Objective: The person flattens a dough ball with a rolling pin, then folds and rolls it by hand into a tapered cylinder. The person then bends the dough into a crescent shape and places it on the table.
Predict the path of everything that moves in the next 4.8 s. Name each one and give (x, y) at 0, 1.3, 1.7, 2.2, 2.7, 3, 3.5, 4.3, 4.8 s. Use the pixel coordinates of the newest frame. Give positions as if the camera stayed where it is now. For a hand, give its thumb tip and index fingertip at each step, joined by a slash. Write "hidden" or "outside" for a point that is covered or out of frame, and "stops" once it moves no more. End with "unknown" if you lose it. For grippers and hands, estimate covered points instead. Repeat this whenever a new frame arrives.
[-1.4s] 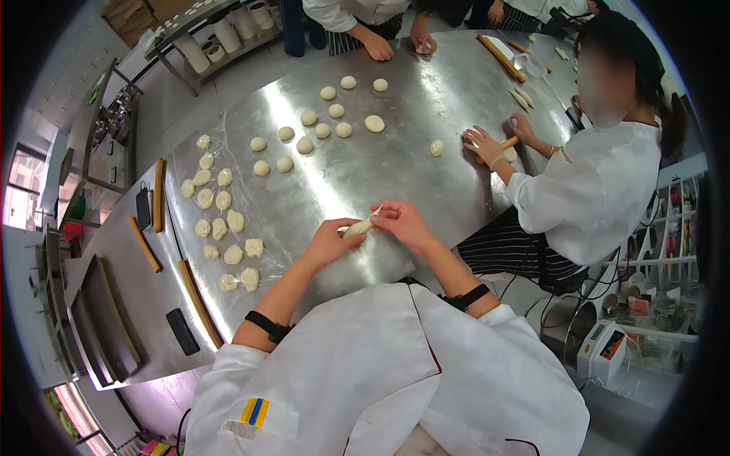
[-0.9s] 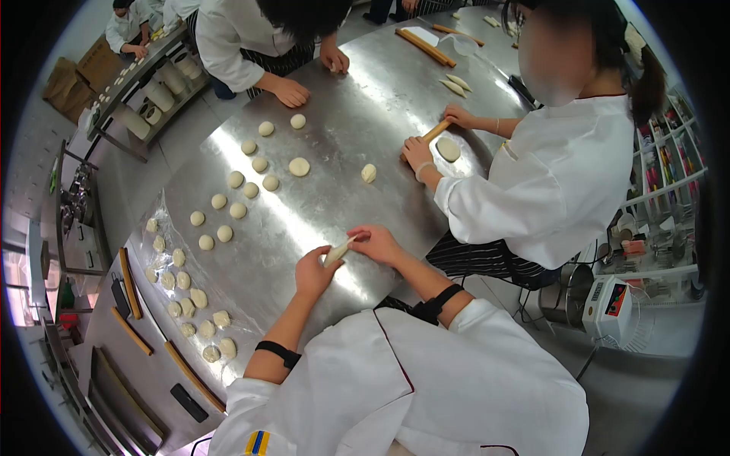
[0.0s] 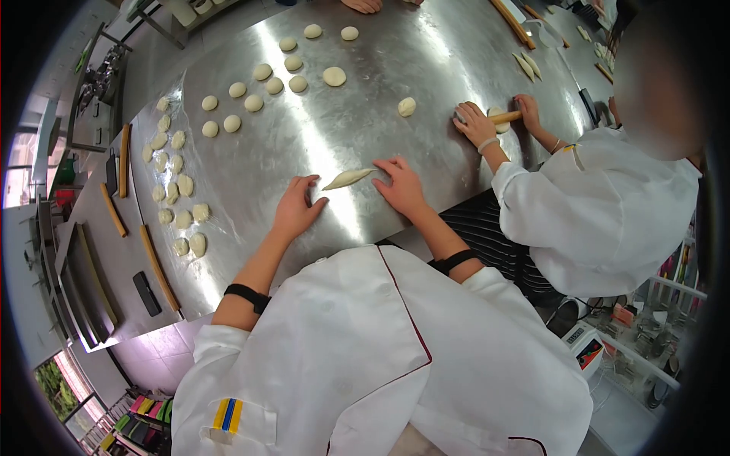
hand-shaped dough piece: (348, 178) (349, 193) (344, 191) (258, 139) (214, 175) (243, 211) (252, 200) (234, 196) (221, 214)
left hand: (324, 200)/(318, 179) (336, 204)/(335, 187) (332, 208)/(331, 179) (248, 167)/(269, 137) (211, 196)/(221, 168) (248, 233)/(251, 199) (236, 179)/(275, 190) (217, 181)/(241, 165) (202, 210)/(200, 194)
right hand: (376, 182)/(376, 165) (358, 204)/(352, 182) (340, 202)/(344, 185) (261, 169)/(262, 134) (226, 204)/(228, 166) (241, 219)/(241, 201) (252, 217)/(246, 197) (237, 194)/(232, 182) (225, 184)/(227, 178)

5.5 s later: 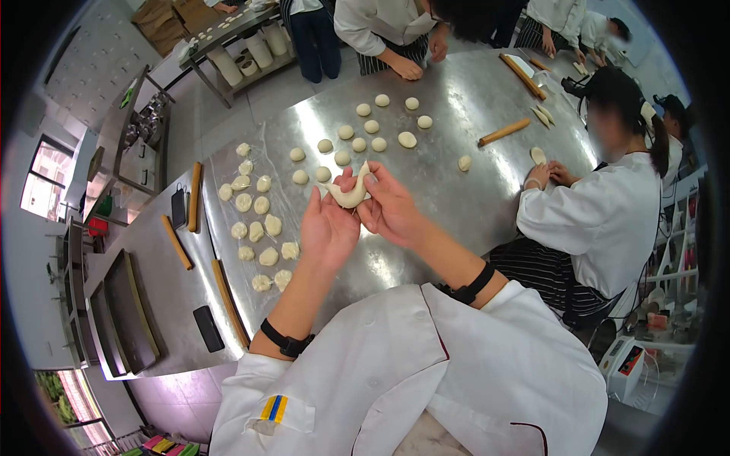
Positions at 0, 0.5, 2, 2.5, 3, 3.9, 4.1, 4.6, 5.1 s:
hand-shaped dough piece: (349, 197) (343, 203) (367, 216) (377, 231) (365, 236) (358, 226) (342, 216) (360, 214) (369, 221)
left hand: (318, 186)/(342, 174) (316, 186)/(323, 185) (347, 140)/(380, 117) (353, 167)/(358, 175) (339, 177)/(330, 189) (312, 197)/(323, 194) (310, 194)/(319, 189) (326, 195)/(340, 182) (359, 209)/(362, 186)
right hand: (367, 177)/(357, 174) (365, 199)/(363, 190) (371, 216)/(379, 198) (359, 274)/(360, 257) (358, 298)/(368, 286) (335, 231)/(337, 224) (350, 215)/(357, 209) (373, 182)/(371, 175) (368, 202)/(361, 189)

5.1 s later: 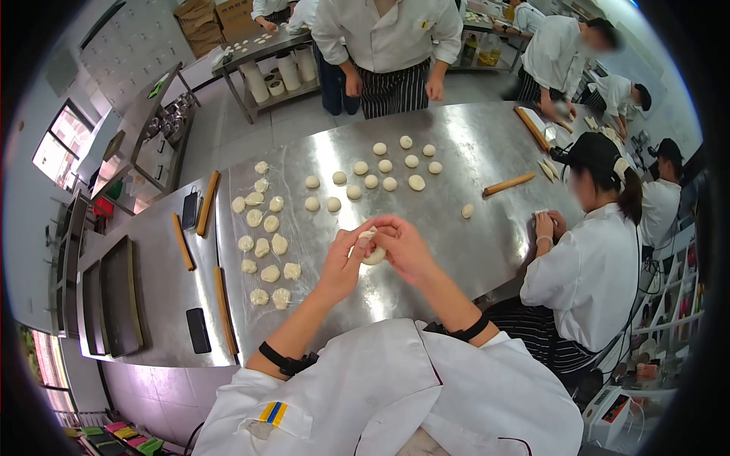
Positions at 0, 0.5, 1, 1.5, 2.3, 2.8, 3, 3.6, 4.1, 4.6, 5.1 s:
hand-shaped dough piece: (372, 252) (364, 243) (373, 246) (365, 255) (356, 272) (321, 278) (316, 284) (323, 294) (320, 302) (315, 296) (312, 292)
left hand: (365, 240)/(370, 220) (370, 251)/(360, 212) (368, 245)/(357, 226) (365, 257)/(356, 234) (359, 281)/(360, 257) (326, 288)/(324, 268) (316, 292)/(314, 271) (317, 291)/(330, 282) (315, 297)/(330, 290) (308, 287)/(317, 284) (304, 285)/(314, 279)
right hand: (373, 235)/(369, 223) (362, 238)/(354, 235) (381, 226)/(370, 221) (373, 251)/(369, 237) (371, 276)/(365, 275) (323, 276)/(331, 267) (320, 279)/(327, 270) (325, 289)/(329, 283) (323, 302)/(322, 288) (320, 295)/(316, 283) (321, 295)/(320, 283)

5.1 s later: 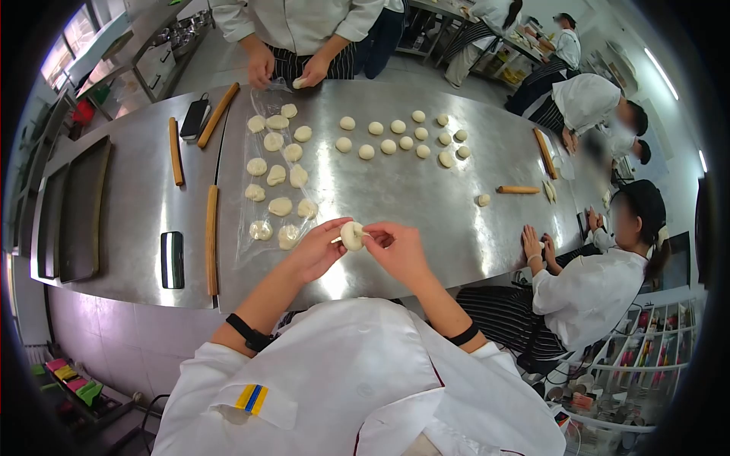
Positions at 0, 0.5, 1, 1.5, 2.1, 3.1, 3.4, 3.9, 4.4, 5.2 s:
hand-shaped dough piece: (351, 235) (383, 231) (438, 247) (451, 242) (464, 241) hidden hidden hidden hidden hidden
left hand: (343, 225)/(353, 222) (356, 232)/(373, 227) (337, 245)/(349, 243) (374, 243)/(382, 242) (382, 256)/(382, 255) (354, 244)/(369, 244) (357, 248)/(361, 249) (312, 264)/(318, 261) (299, 266)/(309, 265) (315, 154)/(309, 152)
right hand: (367, 239)/(366, 227) (368, 221)/(367, 217) (442, 225)/(438, 239) (459, 231)/(446, 227) (464, 220)/(468, 229) (412, 246)/(418, 246) (446, 227)/(450, 230) (408, 240)/(415, 245) (426, 267)/(436, 273) (420, 254)/(426, 259)

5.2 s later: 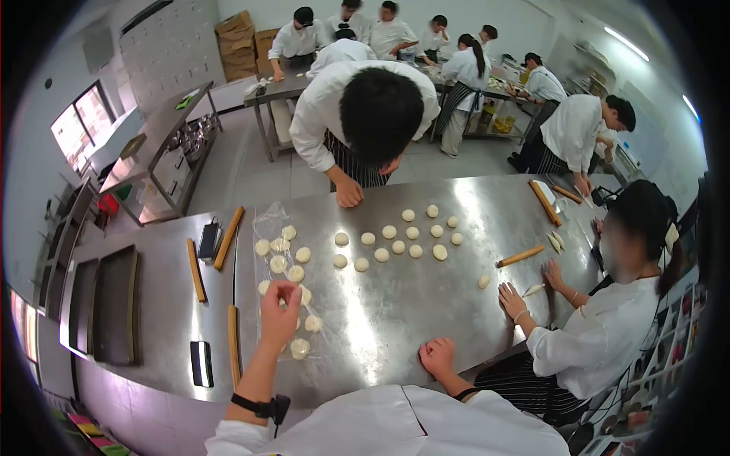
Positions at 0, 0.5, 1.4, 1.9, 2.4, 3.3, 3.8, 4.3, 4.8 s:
left hand: (299, 292)/(294, 291) (89, 380)/(81, 362) (142, 399)/(139, 377) (200, 389)/(200, 370) (361, 323)/(357, 323) (316, 378)/(315, 377) (307, 383)/(308, 381) (321, 383)/(323, 380) (372, 372)/(373, 369)
right hand: (423, 349)/(429, 353) (422, 347)/(426, 351) (428, 355)/(432, 348) (418, 360)/(421, 360) (421, 327)/(424, 330) (421, 354)/(425, 358) (411, 335)/(415, 339) (395, 344)/(399, 346) (401, 355)/(404, 355)

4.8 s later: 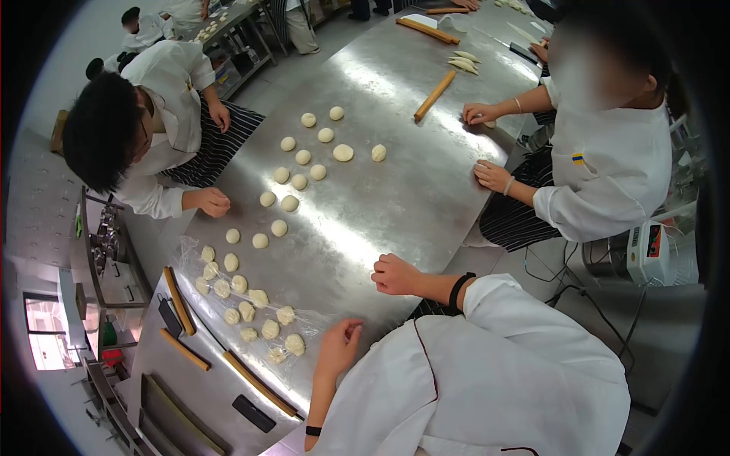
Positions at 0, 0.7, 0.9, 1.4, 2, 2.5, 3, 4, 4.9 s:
hand-shaped dough piece: hidden hidden (389, 272) (390, 281) (362, 153) (348, 194) stops
small dough lump: (285, 315) (285, 315) (285, 315) (285, 315) (285, 315) (285, 315) (285, 315) (286, 284) (313, 236)
clear plastic wrap: (244, 303) (244, 303) (244, 303) (244, 303) (244, 303) (244, 303) (243, 308) (229, 322) (224, 316)
left hand: (360, 328)/(359, 323) (358, 325)/(357, 320) (355, 328)/(354, 323) (355, 333)/(353, 328) (346, 343)/(344, 336) (336, 348)/(331, 339) (298, 328)/(296, 325) (257, 385)/(247, 390) (304, 349)/(301, 341)
right hand: (380, 283)/(382, 281) (385, 293)/(368, 282) (396, 255)/(392, 237) (395, 287)/(383, 282) (349, 165)/(359, 140) (381, 272)/(366, 250) (316, 250)/(317, 246) (293, 288)/(280, 279) (345, 271)/(340, 261)

